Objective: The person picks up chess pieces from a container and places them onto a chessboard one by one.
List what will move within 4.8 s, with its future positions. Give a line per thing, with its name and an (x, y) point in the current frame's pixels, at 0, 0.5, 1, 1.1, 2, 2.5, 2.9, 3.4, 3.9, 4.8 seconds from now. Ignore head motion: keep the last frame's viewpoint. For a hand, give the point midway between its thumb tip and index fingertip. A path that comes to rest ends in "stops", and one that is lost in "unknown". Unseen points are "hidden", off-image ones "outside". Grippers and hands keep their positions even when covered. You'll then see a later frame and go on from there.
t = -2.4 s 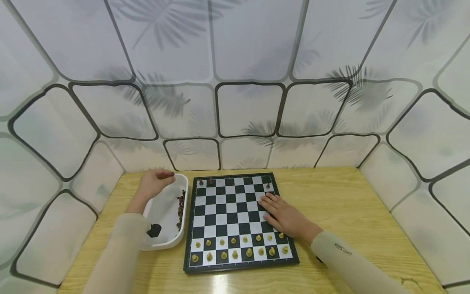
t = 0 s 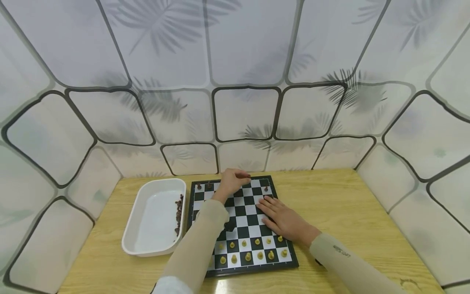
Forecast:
dark brown chess piece: (249, 177) (259, 179) (264, 179) stops
left hand: (250, 178) (260, 180) (264, 179) (264, 179) (266, 180) (264, 180) (254, 170) (238, 162) (216, 164) (180, 180)

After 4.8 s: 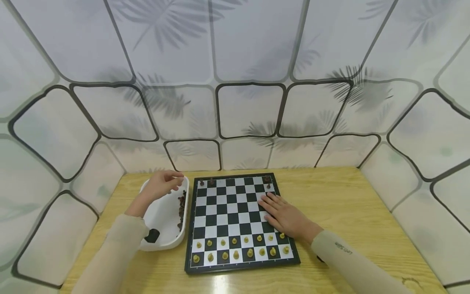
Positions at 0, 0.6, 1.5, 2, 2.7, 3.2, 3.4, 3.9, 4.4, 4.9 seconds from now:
dark brown chess pawn: hidden hidden hidden hidden (180, 197) (178, 197) (179, 196) (178, 189) (180, 176) (198, 173)
left hand: (183, 177) (177, 191) (183, 196) (182, 197) (179, 196) (178, 198) (178, 197) (179, 190) (181, 177) (198, 173)

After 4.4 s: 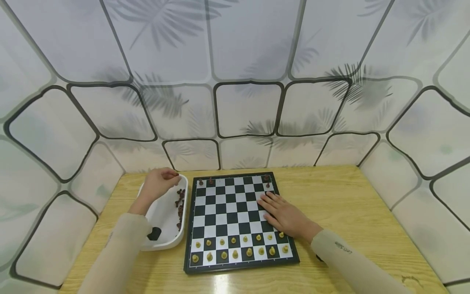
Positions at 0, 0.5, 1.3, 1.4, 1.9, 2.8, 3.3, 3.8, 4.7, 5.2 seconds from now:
dark brown chess pawn: (178, 176) (197, 172) (225, 173) (228, 173) (244, 178) (257, 184) stops
left hand: (180, 177) (197, 173) (226, 173) (228, 173) (244, 179) (257, 184) (259, 185) (260, 186) (251, 178) (229, 168)

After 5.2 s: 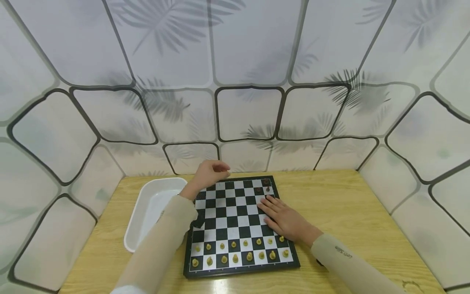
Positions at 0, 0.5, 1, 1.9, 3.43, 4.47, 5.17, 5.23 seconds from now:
dark brown chess piece: hidden hidden hidden hidden (182, 195) (177, 183) (190, 172) (191, 172)
left hand: (230, 171) (204, 171) (186, 179) (178, 195) (182, 197) (179, 183) (191, 174) (192, 174)

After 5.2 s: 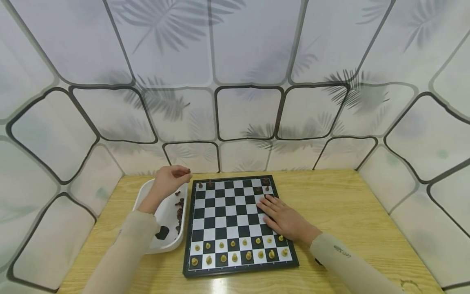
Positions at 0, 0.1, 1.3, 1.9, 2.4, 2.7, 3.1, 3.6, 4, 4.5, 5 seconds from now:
dark brown chess piece: (189, 171) (191, 171) (218, 172) (230, 174) (239, 176) (242, 176) (248, 179) stops
left hand: (191, 174) (192, 173) (219, 174) (231, 175) (240, 177) (244, 178) (249, 181) stops

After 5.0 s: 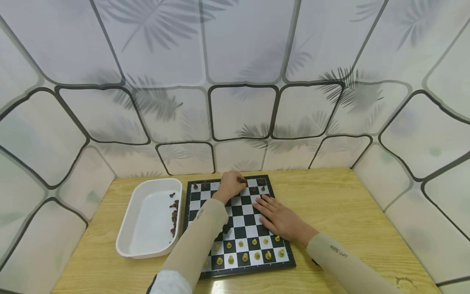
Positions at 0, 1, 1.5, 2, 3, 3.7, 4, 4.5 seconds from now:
left hand: (245, 182) (242, 182) (235, 178) (223, 174) (196, 174) (176, 181) (173, 186) (171, 192)

